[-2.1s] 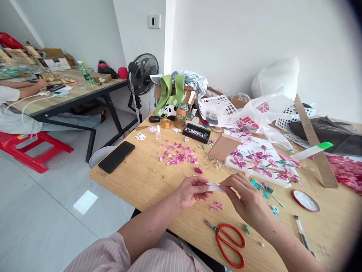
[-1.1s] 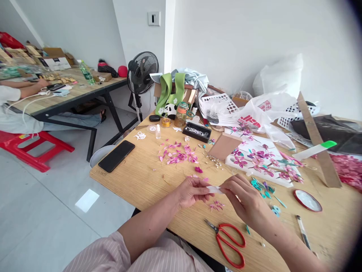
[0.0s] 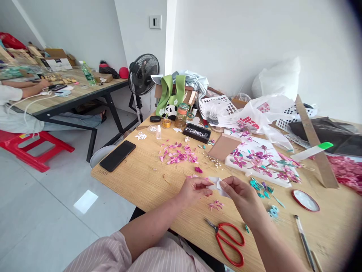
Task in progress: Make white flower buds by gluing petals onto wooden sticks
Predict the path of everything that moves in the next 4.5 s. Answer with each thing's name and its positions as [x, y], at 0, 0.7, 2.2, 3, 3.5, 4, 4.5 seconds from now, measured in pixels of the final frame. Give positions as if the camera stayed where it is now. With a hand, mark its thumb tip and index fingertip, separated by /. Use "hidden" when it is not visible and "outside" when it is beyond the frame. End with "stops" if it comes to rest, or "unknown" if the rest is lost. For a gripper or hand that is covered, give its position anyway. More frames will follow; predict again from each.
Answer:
white tissue scrap: [219, 186] [277, 202] hidden [287, 263] stops
right hand: [221, 181]/[221, 189] [286, 201]/[281, 202] [271, 219]/[267, 220] [243, 198]/[241, 195] [248, 207]/[247, 200] [249, 207]/[247, 200] [235, 195]/[233, 193]

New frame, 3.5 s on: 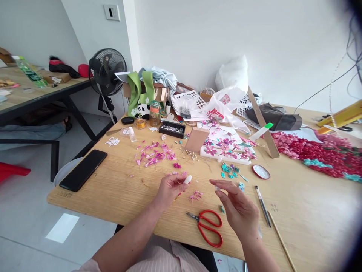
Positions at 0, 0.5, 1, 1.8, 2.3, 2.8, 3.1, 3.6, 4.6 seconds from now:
small white pointed glue tube: [188, 180] [189, 181] [192, 184] [192, 185] [192, 184] [193, 183] [192, 184] [193, 184] [192, 192]
left hand: [191, 186]/[189, 181] [192, 188]/[190, 181] [192, 188]/[193, 183] [190, 187]/[194, 187] [190, 186]/[192, 183] [191, 185]/[193, 182] [191, 185]/[193, 182] [191, 187]/[193, 183] [191, 190]/[192, 196]
right hand: [218, 193]/[216, 188] [218, 193]/[216, 187] [207, 185]/[205, 183] [200, 185]/[198, 185] [199, 185]/[199, 186] [200, 186]/[201, 185] [200, 186]/[202, 188] [200, 186]/[200, 185] [199, 190]/[203, 199]

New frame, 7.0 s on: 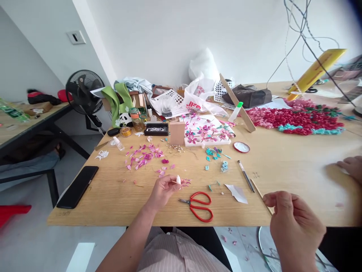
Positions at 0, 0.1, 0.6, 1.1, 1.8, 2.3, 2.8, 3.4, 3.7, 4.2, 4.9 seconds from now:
small white pointed glue tube: [178, 180] [180, 175] [178, 170] [184, 174] [181, 172] [182, 172] stops
small translucent white cap: hidden hidden hidden hidden [202, 148] [191, 163] [185, 167] [185, 170] [186, 172] [186, 173] hidden
left hand: [183, 185]/[183, 183] [184, 180]/[184, 179] [177, 172]/[179, 171] [182, 176]/[182, 174] [182, 174]/[184, 176] [179, 176]/[184, 176] [181, 178]/[187, 179] [183, 179]/[188, 181] [184, 179]/[188, 179] [184, 179]/[188, 178] [184, 178]/[186, 176]
right hand: [279, 192]/[269, 199] [262, 178]/[259, 184] [203, 148]/[208, 149] [201, 146]/[204, 147] [201, 145]/[210, 154] [191, 160]/[194, 161] [185, 164]/[189, 167] [182, 173]/[190, 179] [183, 176]/[183, 169] [183, 177]/[196, 180] [183, 172]/[187, 177]

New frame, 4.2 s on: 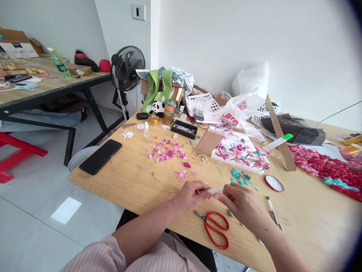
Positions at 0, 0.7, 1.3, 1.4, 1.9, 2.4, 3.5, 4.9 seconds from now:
small white pointed glue tube: [213, 190] [209, 188] [188, 134] stops
left hand: [216, 195]/[216, 195] [213, 193]/[213, 191] [167, 155]/[167, 148] [167, 157]/[169, 148] [167, 156]/[170, 151] [167, 154]/[169, 152] [165, 154]/[163, 156] [220, 213]/[222, 215]
right hand: [216, 193]/[227, 202] [215, 187]/[217, 194] [186, 133]/[189, 129] [186, 133]/[188, 129] [187, 132]/[189, 128] [224, 139]/[224, 143] [276, 268]/[269, 270] [290, 254]/[279, 257]

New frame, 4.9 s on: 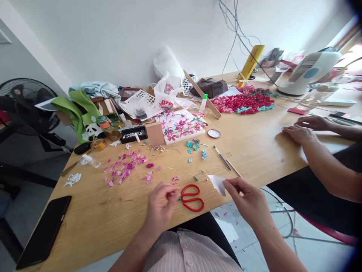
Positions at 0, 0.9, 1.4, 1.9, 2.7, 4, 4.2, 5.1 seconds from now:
white tissue scrap: [218, 184] [223, 201] [278, 215] [348, 233] [278, 216] hidden hidden hidden
long thin wooden stick: [236, 171] [236, 171] [236, 171] [266, 199] [270, 209] [260, 205] [257, 204] [253, 208]
left hand: [177, 193]/[180, 192] [223, 198]/[217, 203] [246, 174]/[246, 175] [250, 179]/[244, 181] [254, 200]/[249, 202] [240, 199]/[242, 202] [245, 201]/[244, 199] [243, 206]/[237, 203]
right hand: [225, 182]/[224, 188] [227, 206]/[221, 211] unknown

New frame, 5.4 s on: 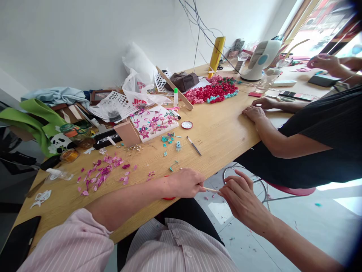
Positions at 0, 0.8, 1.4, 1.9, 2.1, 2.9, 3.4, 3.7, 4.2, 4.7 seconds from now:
long thin wooden stick: [210, 190] [213, 173] [197, 181] [197, 182] [197, 188] [197, 193] [197, 198] [198, 199] [198, 196] [199, 201]
left hand: [204, 189]/[198, 190] [203, 169]/[199, 174] [193, 183]/[184, 192] [184, 181]/[182, 184] [186, 186]/[181, 192] [189, 192]/[184, 197] [187, 199]/[186, 206] [190, 200]/[187, 209] [185, 195]/[180, 198] [186, 203]/[181, 208]
right hand: [222, 192]/[221, 196] [219, 175]/[222, 179] [208, 181]/[209, 186] [205, 183]/[208, 188] [206, 188]/[209, 194] [206, 194]/[210, 202] [210, 199]/[207, 202] [215, 200]/[209, 204] [211, 198]/[214, 205] [221, 203]/[213, 205]

